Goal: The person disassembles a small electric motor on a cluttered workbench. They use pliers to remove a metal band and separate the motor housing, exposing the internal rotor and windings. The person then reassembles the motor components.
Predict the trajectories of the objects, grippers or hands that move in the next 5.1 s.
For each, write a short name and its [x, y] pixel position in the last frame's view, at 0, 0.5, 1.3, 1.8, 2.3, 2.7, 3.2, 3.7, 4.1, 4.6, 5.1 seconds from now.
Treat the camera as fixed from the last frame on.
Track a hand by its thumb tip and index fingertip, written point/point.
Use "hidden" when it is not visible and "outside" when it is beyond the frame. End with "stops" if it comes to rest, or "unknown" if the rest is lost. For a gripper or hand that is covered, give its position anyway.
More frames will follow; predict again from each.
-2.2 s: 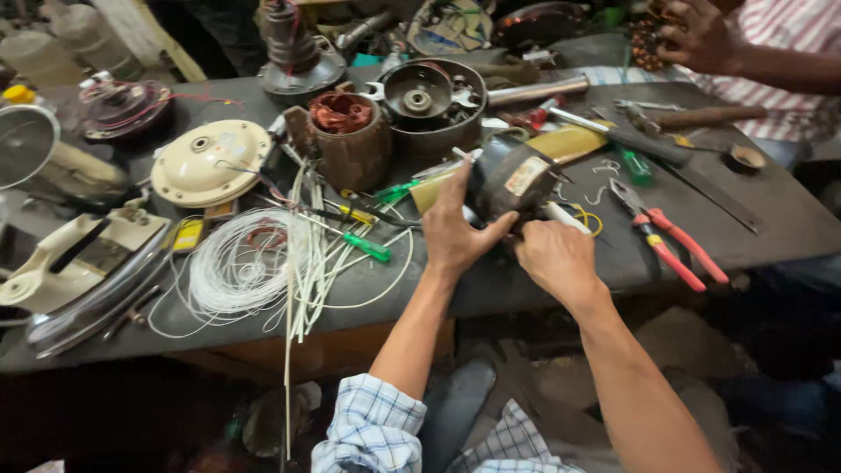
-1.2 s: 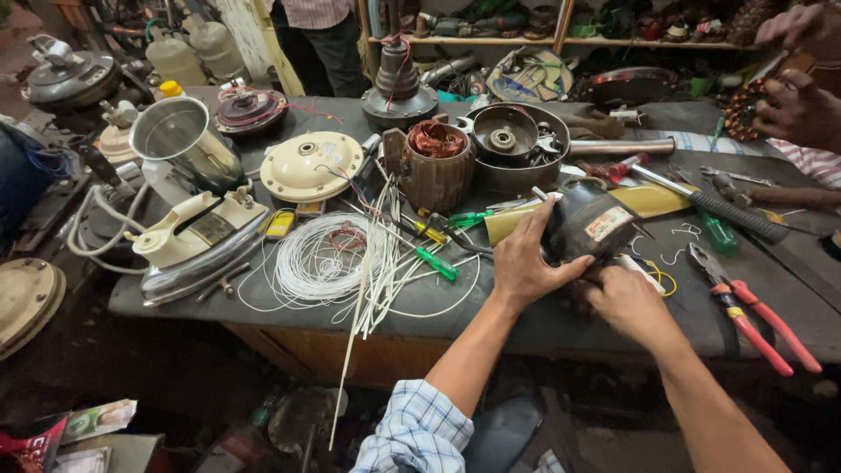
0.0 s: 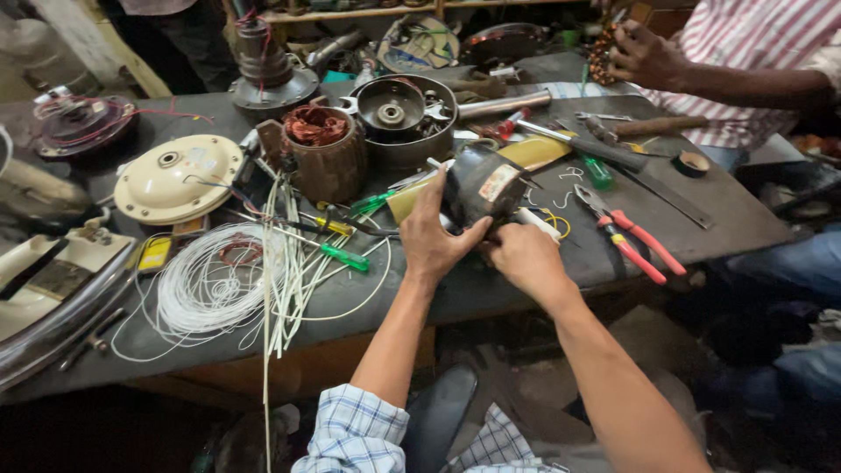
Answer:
right hand: [489, 243]/[497, 250] [489, 239]/[497, 239] [487, 242]/[498, 238] [503, 243]/[508, 232] [492, 242]/[507, 239] [494, 243]/[508, 244] [496, 241]/[507, 243] [491, 245]/[510, 240] [492, 243]/[508, 235] [490, 242]/[509, 242] [490, 242]/[508, 247]

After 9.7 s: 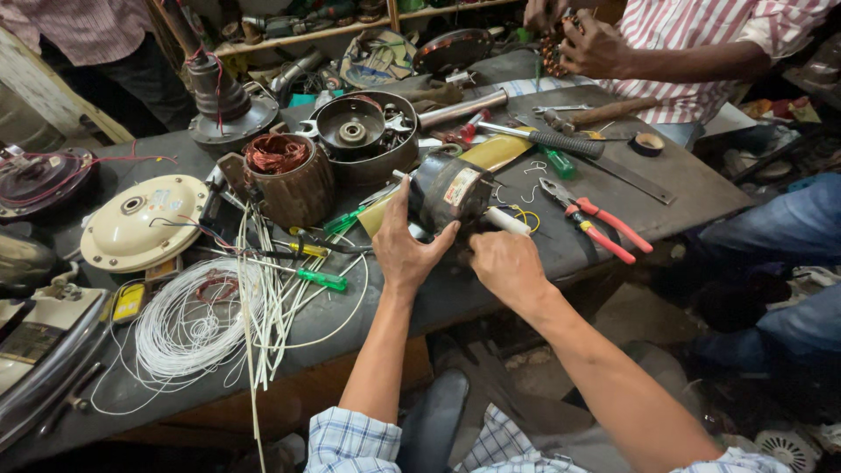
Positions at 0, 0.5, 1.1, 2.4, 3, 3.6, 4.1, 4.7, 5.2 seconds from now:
small black electric motor: [449, 192] [451, 192] [452, 191] [450, 191] [446, 199] [465, 180] [465, 184] [477, 175] [480, 173]
red-handled pliers: [589, 219] [589, 219] [589, 219] [589, 219] [589, 219] [593, 216] [570, 295] [547, 261] [539, 253]
left hand: [458, 223]/[405, 174] [458, 223]/[406, 174] [459, 223]/[407, 173] [455, 223]/[406, 173] [453, 235]/[404, 174] [469, 207]/[414, 145] [472, 229]/[412, 149] [480, 195]/[443, 136] [479, 196]/[448, 138]
right hand: [464, 252]/[479, 252] [460, 254]/[480, 243] [463, 256]/[478, 244] [505, 242]/[507, 228] [516, 206]/[518, 192] [592, 246]/[603, 225] [603, 334]/[565, 309] [576, 288]/[527, 267] [578, 283]/[521, 265]

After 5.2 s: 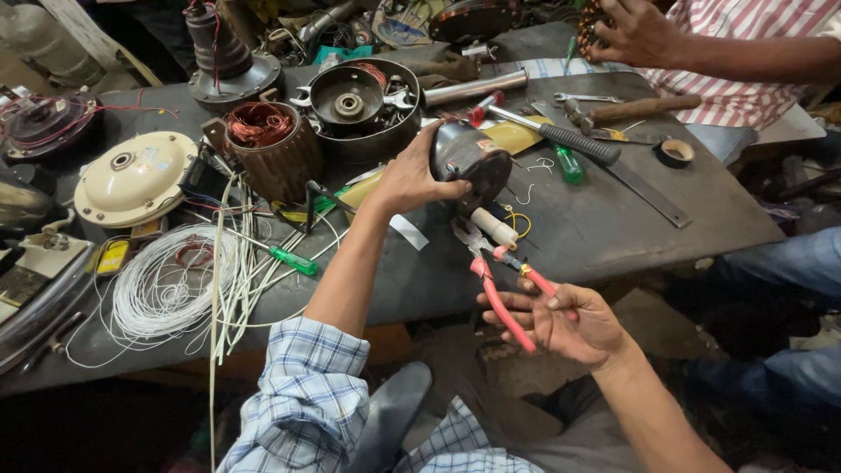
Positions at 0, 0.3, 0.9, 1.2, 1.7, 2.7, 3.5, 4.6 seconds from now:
small black electric motor: [470, 163] [470, 163] [474, 164] [474, 165] [458, 170] [443, 163] [468, 174] [468, 173]
red-handled pliers: [505, 272] [501, 274] [506, 266] [525, 296] [562, 237] [555, 222] hidden hidden
white capacitor with yellow wires: [494, 227] [494, 227] [494, 227] [494, 227] [494, 227] [507, 249] [504, 316] [504, 316]
left hand: [465, 189]/[440, 119] [462, 191]/[445, 117] [468, 189]/[449, 119] [470, 189]/[445, 117] [457, 201]/[422, 127] [448, 138]/[403, 124] [503, 137]/[454, 124] [507, 130]/[460, 124]
right hand: [555, 302]/[500, 270] [548, 296]/[520, 287] [521, 299]/[520, 270] [560, 327]/[537, 302] [504, 252]/[519, 215] [519, 263]/[503, 239] [487, 204]/[500, 198] [495, 195]/[502, 192]

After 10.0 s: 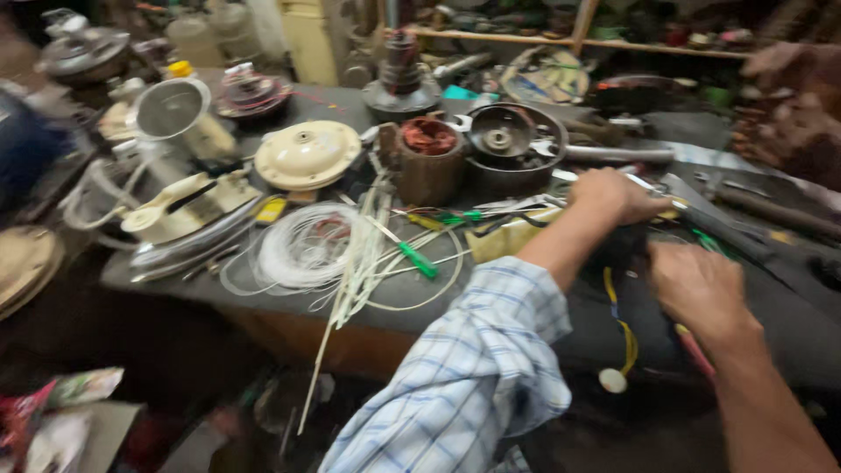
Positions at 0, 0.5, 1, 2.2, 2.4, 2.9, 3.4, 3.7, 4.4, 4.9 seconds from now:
right hand: [654, 255]/[655, 258] [644, 267]/[660, 263] [655, 271]/[668, 268] [666, 272]/[672, 272] [668, 269]/[671, 269] [666, 266]/[674, 263] [654, 269]/[670, 270] [667, 266]/[674, 265] [660, 271]/[675, 270] [664, 273]/[686, 269]

